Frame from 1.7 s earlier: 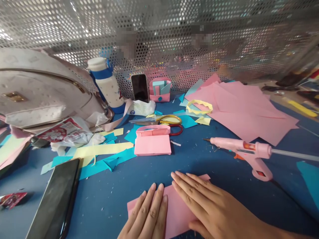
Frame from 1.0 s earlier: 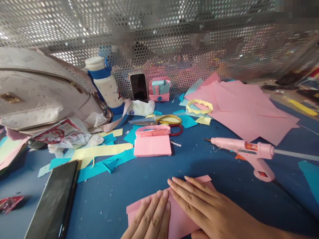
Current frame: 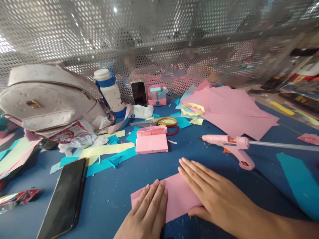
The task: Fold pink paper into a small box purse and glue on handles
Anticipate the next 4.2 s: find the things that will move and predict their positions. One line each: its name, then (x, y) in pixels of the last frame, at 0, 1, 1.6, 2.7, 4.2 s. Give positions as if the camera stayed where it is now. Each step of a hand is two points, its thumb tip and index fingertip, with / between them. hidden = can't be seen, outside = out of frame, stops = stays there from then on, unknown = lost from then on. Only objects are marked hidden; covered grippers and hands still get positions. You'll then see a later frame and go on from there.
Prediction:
folded pink paper strip: (169, 198) (170, 202) (167, 204) (170, 200) (167, 232)
left hand: (167, 223)/(168, 192) outside/(170, 200) outside/(174, 215) outside/(175, 218) (161, 202)/(170, 201)
right hand: (184, 208)/(179, 170) (182, 204)/(163, 184) (156, 198)/(139, 193) (203, 188)/(191, 172) (181, 229)/(175, 221)

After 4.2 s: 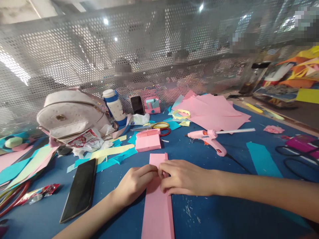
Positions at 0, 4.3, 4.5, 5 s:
left hand: (153, 176)/(160, 177) outside outside (148, 219)/(162, 215)
right hand: (167, 193)/(164, 190) (178, 205)/(164, 184) (181, 222)/(164, 196) outside/(164, 227)

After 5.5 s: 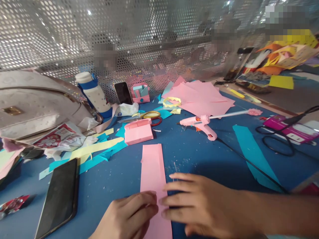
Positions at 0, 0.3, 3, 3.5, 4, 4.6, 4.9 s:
left hand: (150, 215)/(159, 211) (160, 227)/(162, 228) unknown
right hand: (184, 230)/(164, 217) (166, 227)/(162, 210) (188, 218)/(167, 209) outside/(170, 230) unknown

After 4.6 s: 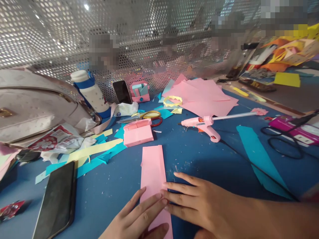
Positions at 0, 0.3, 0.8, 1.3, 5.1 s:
left hand: (158, 224)/(164, 208) (157, 229)/(169, 209) (159, 229)/(167, 215) (161, 238)/outside (158, 238)/outside
right hand: (190, 238)/(165, 208) outside/(166, 221) outside outside/(164, 220) outside

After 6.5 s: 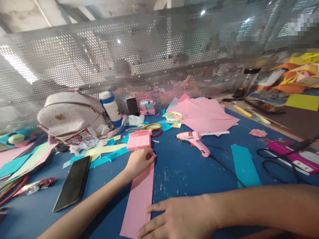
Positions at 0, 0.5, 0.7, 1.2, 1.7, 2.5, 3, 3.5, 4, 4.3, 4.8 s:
folded pink paper strip: (141, 191) (138, 190) (148, 177) (155, 171) (154, 172) (153, 171) (153, 172) (153, 172) (154, 182) (149, 196) (164, 216)
left hand: (154, 155)/(152, 160) (162, 159)/(161, 166) (155, 157)/(161, 160) (144, 178)/(142, 180) (140, 175)/(138, 182) (147, 202)/(156, 189) (147, 199)/(154, 187) (135, 207)/(137, 185) (150, 186)/(144, 192) (140, 189)/(133, 194) (149, 175)/(148, 166)
right hand: outside (153, 205)/(147, 196) (154, 187)/(155, 182) (158, 182)/(161, 179) (158, 178)/(162, 180) (158, 179)/(161, 181) (158, 178)/(161, 180) (159, 179)/(160, 180) (156, 180)/(159, 180) (166, 169)/(167, 163) (151, 185)/(147, 173)

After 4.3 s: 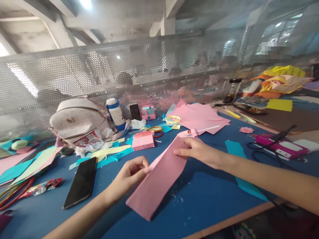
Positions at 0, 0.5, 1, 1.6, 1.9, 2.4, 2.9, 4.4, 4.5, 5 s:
folded pink paper strip: (160, 176) (174, 193) (174, 183) (176, 185) (175, 186) (175, 186) (172, 184) (169, 183) stops
left hand: (153, 169)/(146, 176) (159, 161)/(156, 157) (160, 162)/(156, 166) (161, 164)/(156, 169) (161, 164)/(156, 169) (161, 164)/(156, 170) (157, 162)/(155, 166) (157, 165)/(152, 171) stops
right hand: (173, 153)/(172, 152) (161, 168)/(156, 162) (157, 166)/(162, 168) (158, 165)/(162, 171) (158, 166)/(162, 171) (157, 166)/(161, 172) (157, 163)/(160, 167) (157, 164)/(162, 166) stops

